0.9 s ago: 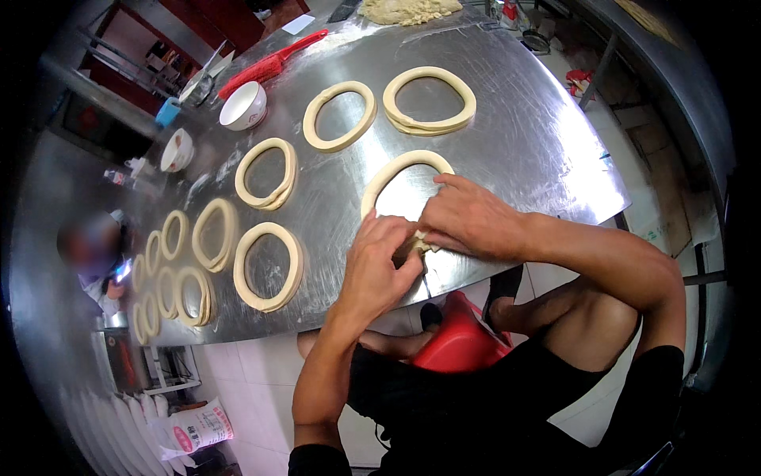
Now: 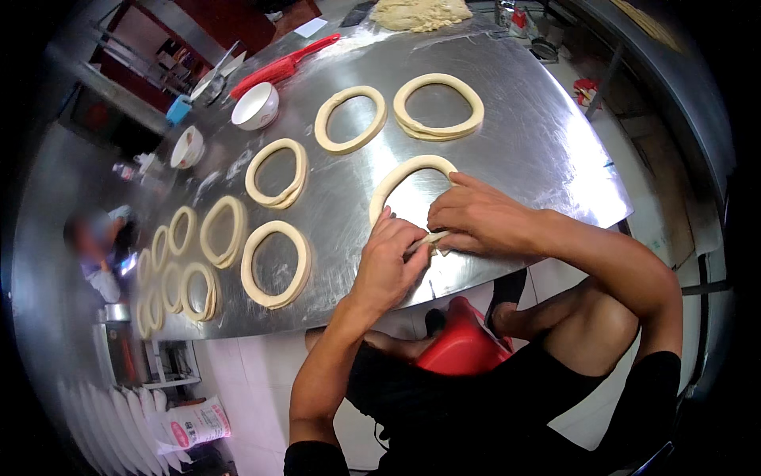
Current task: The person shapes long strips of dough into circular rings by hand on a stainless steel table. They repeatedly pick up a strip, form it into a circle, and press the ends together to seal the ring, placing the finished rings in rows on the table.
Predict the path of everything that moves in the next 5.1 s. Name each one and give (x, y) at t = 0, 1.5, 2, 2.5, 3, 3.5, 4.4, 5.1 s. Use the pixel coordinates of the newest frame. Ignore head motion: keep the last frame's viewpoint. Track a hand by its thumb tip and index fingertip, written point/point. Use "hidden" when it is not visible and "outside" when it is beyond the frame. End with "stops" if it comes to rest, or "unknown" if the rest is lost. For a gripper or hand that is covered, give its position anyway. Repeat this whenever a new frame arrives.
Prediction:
dough ring: (417, 203) (437, 189) (412, 204) (433, 204) (408, 207) (409, 208) (416, 203) (419, 199)
left hand: (427, 247)/(425, 237) (463, 213)/(450, 208) (428, 232)/(414, 229) (430, 236)/(427, 229) (406, 246)/(404, 233) (406, 244)/(405, 233) (431, 244)/(418, 223) (438, 234)/(428, 223)
right hand: (443, 251)/(436, 232) (452, 149)/(458, 140) (415, 200)/(406, 175) (467, 234)/(467, 219) (437, 245)/(437, 232) (426, 245)/(429, 233) (454, 233)/(440, 221) (450, 235)/(442, 219)

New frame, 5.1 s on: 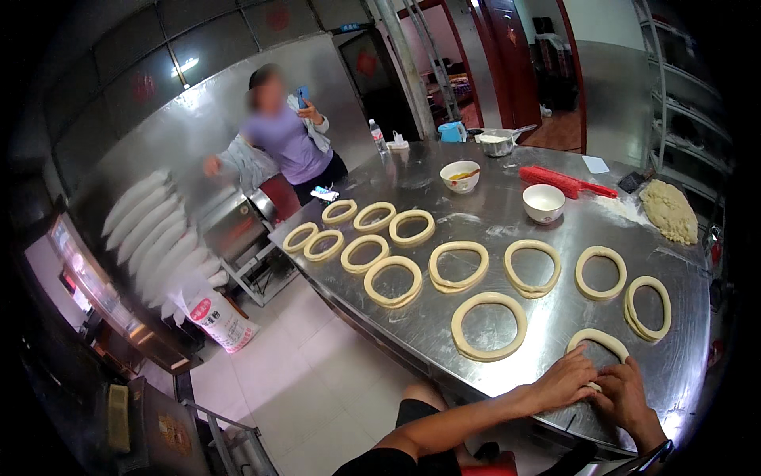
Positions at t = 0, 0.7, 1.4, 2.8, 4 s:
left hand: (588, 393)/(589, 382) (581, 387)/(584, 378) (579, 383)/(582, 376) (587, 389)/(588, 381) (573, 386)/(579, 377)

